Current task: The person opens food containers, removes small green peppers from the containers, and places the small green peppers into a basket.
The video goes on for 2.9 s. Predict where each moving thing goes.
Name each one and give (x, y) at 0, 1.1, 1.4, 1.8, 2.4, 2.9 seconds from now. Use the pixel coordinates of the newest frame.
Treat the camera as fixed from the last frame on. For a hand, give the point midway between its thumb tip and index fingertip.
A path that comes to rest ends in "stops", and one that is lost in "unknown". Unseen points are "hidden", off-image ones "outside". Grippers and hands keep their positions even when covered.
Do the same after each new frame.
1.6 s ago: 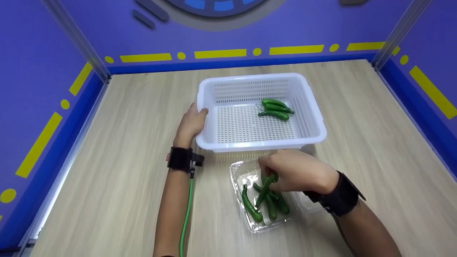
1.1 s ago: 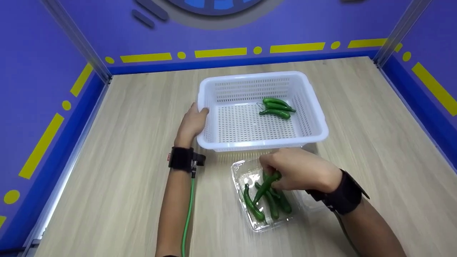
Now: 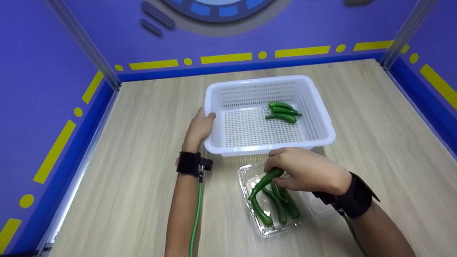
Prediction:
small green pepper: (264, 182) (271, 180) (272, 179) (273, 176) (276, 157) (279, 149)
right hand: (273, 180) (281, 179) (282, 178) (282, 176) (286, 160) (292, 153)

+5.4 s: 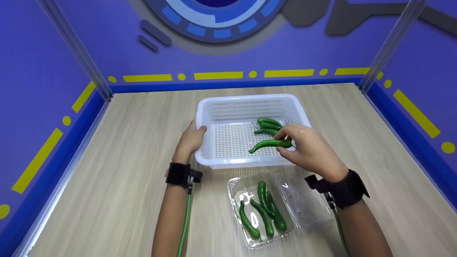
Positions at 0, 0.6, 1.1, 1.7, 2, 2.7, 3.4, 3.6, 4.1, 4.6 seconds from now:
small green pepper: (270, 143) (272, 136) (273, 131) (275, 126) (276, 122) (270, 113) (268, 112) (268, 112) (266, 112) (265, 123)
right hand: (279, 148) (281, 141) (281, 137) (284, 131) (285, 128) (279, 119) (277, 118) (276, 118) (275, 118) (273, 127)

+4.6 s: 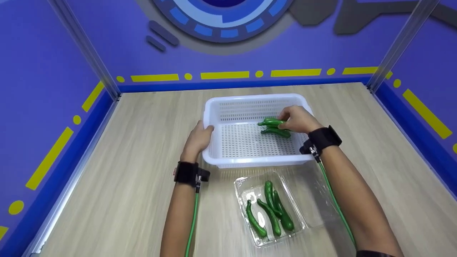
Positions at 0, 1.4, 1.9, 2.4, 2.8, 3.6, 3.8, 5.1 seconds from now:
small green pepper: (272, 123) (274, 134) stops
right hand: (280, 127) (286, 138) (287, 138) (286, 139) (287, 139) (286, 140) (284, 138) (275, 125)

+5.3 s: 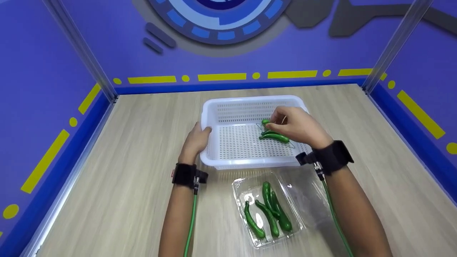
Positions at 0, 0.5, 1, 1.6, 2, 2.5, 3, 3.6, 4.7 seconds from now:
small green pepper: (251, 221) (251, 221) (251, 221) (251, 221) (251, 221) (251, 221) (253, 221) (245, 213) (241, 210)
right hand: (272, 130) (272, 140) (268, 153) (261, 184) (261, 201) (259, 215) (263, 225) (252, 218) (249, 213)

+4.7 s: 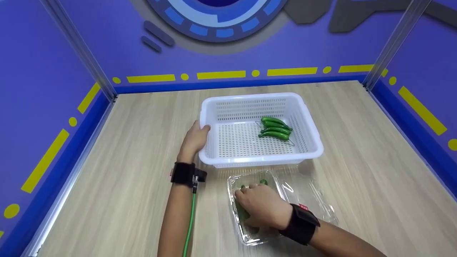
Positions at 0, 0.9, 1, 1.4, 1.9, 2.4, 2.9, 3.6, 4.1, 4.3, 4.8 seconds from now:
small green pepper: (241, 208) hidden hidden hidden (251, 188) (256, 185) (257, 178) (262, 167) (268, 157) (273, 148) (277, 139)
right hand: (248, 211) (247, 199) (247, 196) (253, 192) (263, 189) (271, 185) (271, 180) (275, 169) (279, 159) (285, 152) (287, 142)

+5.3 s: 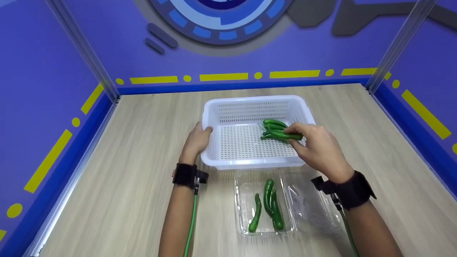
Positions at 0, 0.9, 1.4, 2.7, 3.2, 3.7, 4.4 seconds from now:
small green pepper: (283, 136) (277, 121) (277, 118) (273, 117) (272, 126) (273, 133) (274, 139)
right hand: (289, 140) (285, 126) (284, 121) (279, 121) (280, 128) (280, 135) (286, 139)

